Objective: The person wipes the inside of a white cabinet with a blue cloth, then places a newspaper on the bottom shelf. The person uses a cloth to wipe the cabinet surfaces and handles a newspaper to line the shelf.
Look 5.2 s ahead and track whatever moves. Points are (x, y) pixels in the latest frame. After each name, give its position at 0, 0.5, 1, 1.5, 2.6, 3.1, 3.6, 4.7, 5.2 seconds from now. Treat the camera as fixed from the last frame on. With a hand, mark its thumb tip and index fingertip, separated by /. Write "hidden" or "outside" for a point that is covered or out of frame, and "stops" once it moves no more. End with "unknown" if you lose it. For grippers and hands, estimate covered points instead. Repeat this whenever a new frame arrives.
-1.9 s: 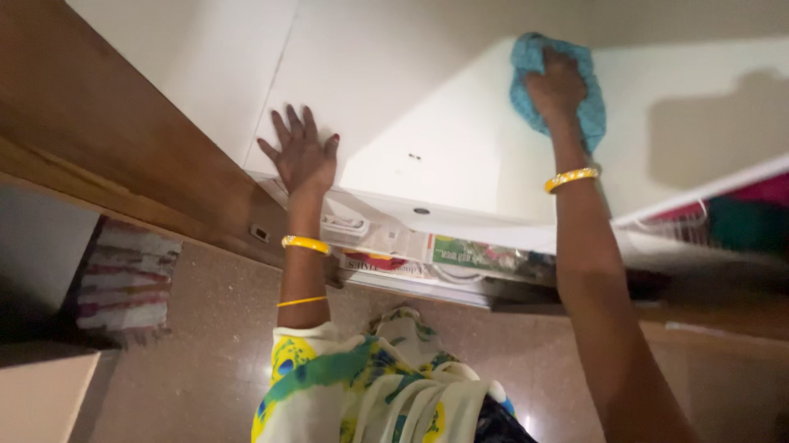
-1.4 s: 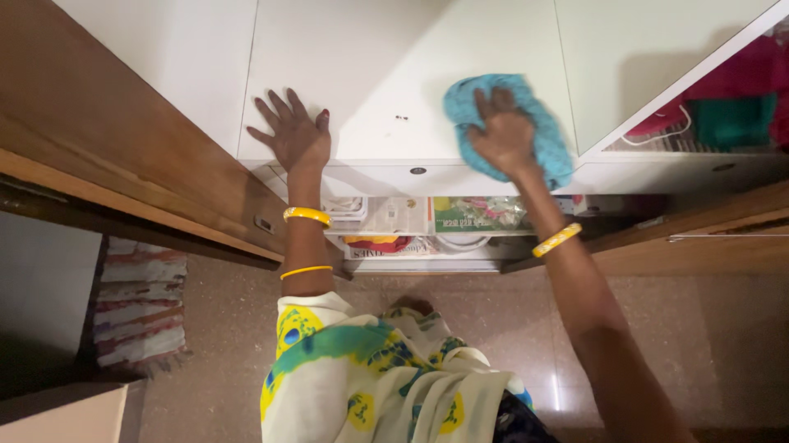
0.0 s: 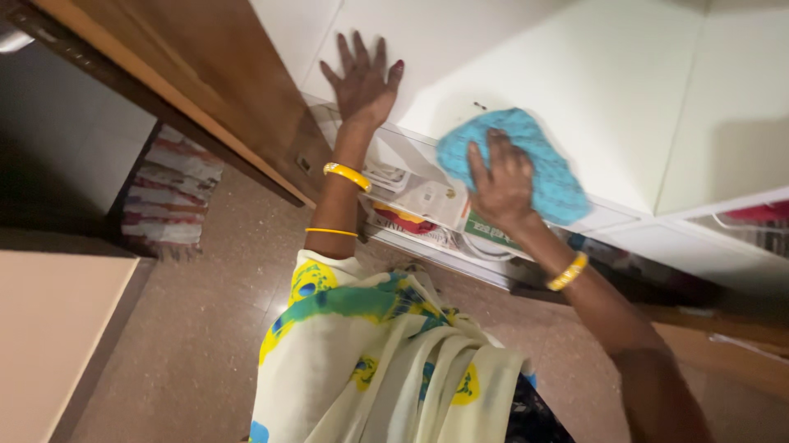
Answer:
blue cloth: (512, 162) (466, 139) (534, 172) (386, 127) (411, 165) (524, 213) (577, 222) (481, 180) (429, 168)
left hand: (400, 64)/(379, 37) (389, 60)/(376, 37) (376, 55)/(374, 34) (289, 127)/(265, 91) (313, 134)/(310, 102) (358, 105)/(339, 73) (477, 99)/(464, 49) (478, 104)/(468, 73) (469, 101)/(464, 55)
right hand: (478, 168)/(475, 140) (437, 164)/(420, 122) (490, 186)/(495, 141) (347, 150)/(330, 126) (378, 184)/(373, 175) (498, 230)/(474, 209) (548, 232)/(520, 218) (436, 190)/(418, 167) (401, 183)/(383, 167)

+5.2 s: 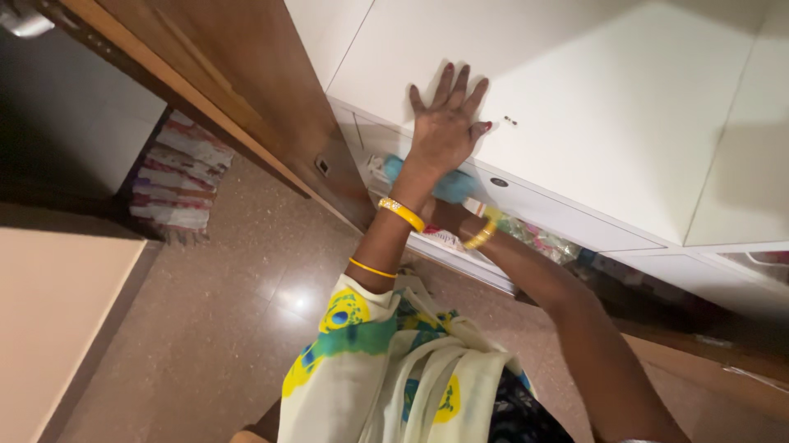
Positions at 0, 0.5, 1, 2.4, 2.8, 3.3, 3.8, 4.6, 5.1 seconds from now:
blue cloth: (441, 183) (654, 195) (575, 150) outside outside outside (421, 94) outside outside
left hand: (486, 126)/(483, 81) (447, 95)/(447, 77) (430, 78)/(416, 49) (457, 88)/(431, 50) (458, 75)/(432, 43) (447, 77)/(414, 36) (430, 135)/(388, 91) (318, 132)/(317, 87) (308, 113)/(300, 76)
right hand: (412, 198)/(396, 181) (612, 197)/(643, 155) (520, 148)/(552, 101) outside outside outside (381, 113)/(375, 82) outside outside

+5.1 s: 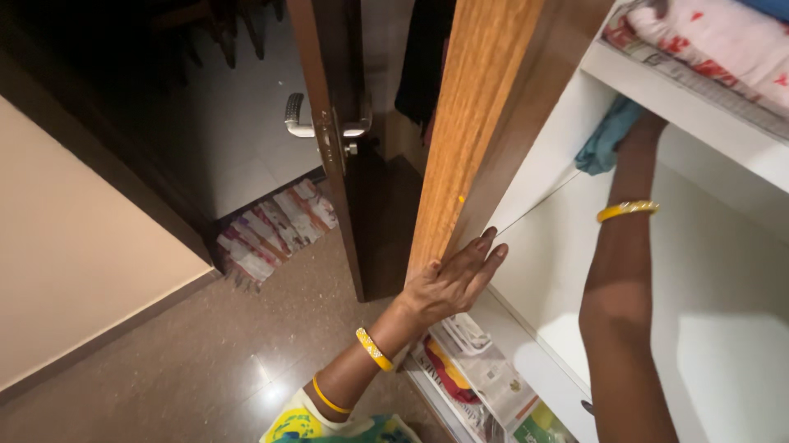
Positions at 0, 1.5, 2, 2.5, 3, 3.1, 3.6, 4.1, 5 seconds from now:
blue cloth: (610, 135) (525, 193) (493, 270) (437, 322) (484, 314) (479, 320) (531, 364) outside outside
left hand: (483, 263)/(501, 243) (495, 319)/(500, 283) (495, 303)/(507, 272) (469, 279)/(496, 263) (467, 274)/(495, 259) (473, 273)/(500, 259) (461, 258)/(483, 245) (610, 383)/(633, 337) (609, 367)/(626, 339)
right hand: (618, 102)/(609, 107) (450, 253)/(473, 233) (435, 272)/(461, 262) (435, 326)/(448, 300) (464, 332)/(464, 312) (452, 334)/(449, 314) (506, 371)/(503, 348) outside outside

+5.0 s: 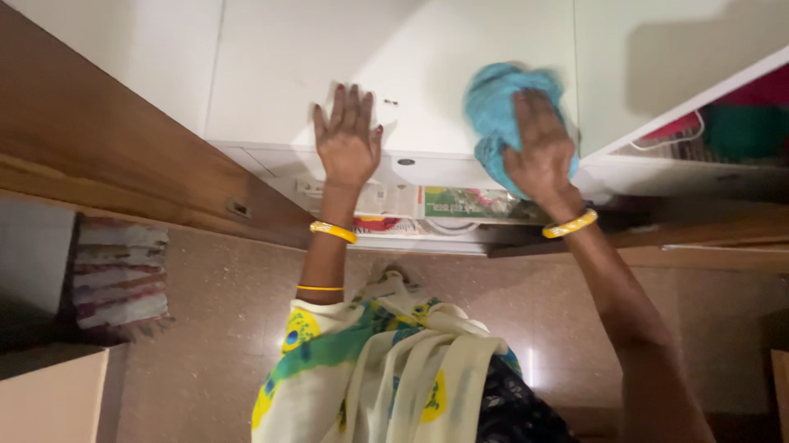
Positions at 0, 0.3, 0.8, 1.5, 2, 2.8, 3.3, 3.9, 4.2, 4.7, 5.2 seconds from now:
blue cloth: (518, 126) (482, 114) (279, 67) outside outside (274, 25) (384, 63) outside outside outside (497, 47)
left hand: (376, 127)/(366, 95) (375, 127)/(351, 81) (294, 101)/(248, 64) (290, 91)/(279, 70) (294, 95)/(279, 69) (297, 92)/(242, 67) (309, 88)/(260, 55) (337, 72)/(302, 37) (338, 70)/(307, 38) (338, 63)/(311, 28) (335, 61)/(306, 27)
right hand: (506, 144)/(514, 101) (466, 122)/(458, 80) (251, 79)/(238, 49) outside outside (261, 47)/(232, 26) (376, 82)/(347, 60) outside outside outside (474, 40)/(482, 20)

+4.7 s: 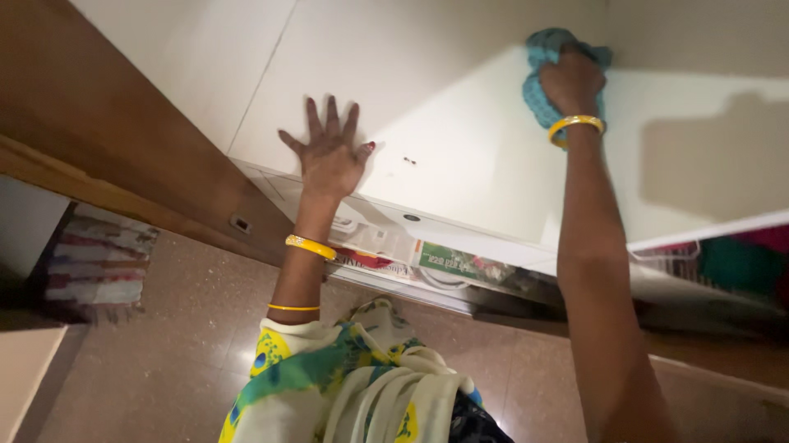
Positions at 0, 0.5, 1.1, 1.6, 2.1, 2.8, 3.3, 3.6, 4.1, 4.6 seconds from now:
blue cloth: (561, 81) (534, 153) (424, 209) (504, 169) (441, 123) (468, 202) (499, 213) (470, 205) (526, 201) (573, 151)
left hand: (372, 145)/(351, 106) (368, 143)/(346, 105) (370, 144)/(348, 106) (371, 143)/(344, 103) (364, 143)/(344, 109) (361, 134)/(348, 115) (364, 122)/(348, 95) (464, 223)/(455, 181) (566, 225)/(552, 184) (595, 183)/(596, 133)
right hand: (551, 69)/(558, 57) (512, 143)/(524, 124) (440, 205)/(432, 166) (498, 137)/(522, 112) (408, 107)/(425, 70) (504, 182)/(493, 176) (524, 210)/(514, 190) (484, 201)/(493, 165) (762, 256)/outside (695, 223)/(692, 214)

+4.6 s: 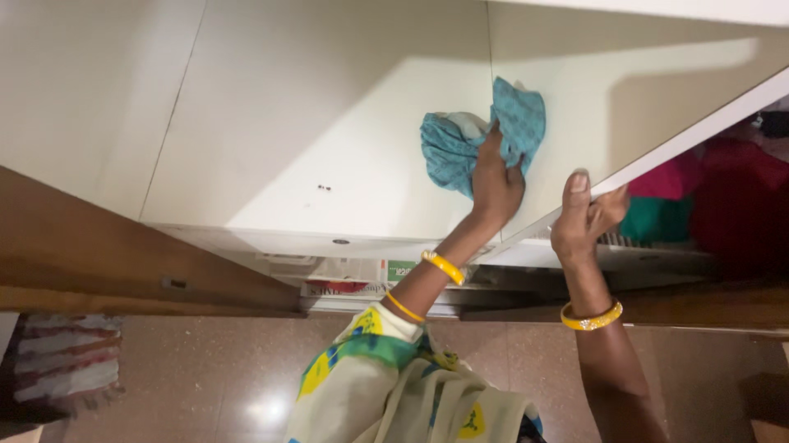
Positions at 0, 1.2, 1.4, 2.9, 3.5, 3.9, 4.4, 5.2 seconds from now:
blue cloth: (485, 141) (465, 144) (472, 157) (548, 49) (501, 70) (482, 78) (488, 182) (438, 78)
left hand: (510, 165)/(498, 122) (499, 145)/(481, 117) (506, 161)/(487, 131) (579, 56)/(590, 12) (506, 49)/(501, 43) (502, 76)/(491, 67) (498, 191)/(481, 185) (465, 104)/(486, 73)
right hand: (579, 176)/(580, 170) (558, 167)/(634, 144) (549, 209)/(577, 204) (503, 209)/(501, 201) (506, 199)/(502, 193) (506, 197)/(502, 191) (505, 213)/(502, 209) (503, 211)/(502, 203)

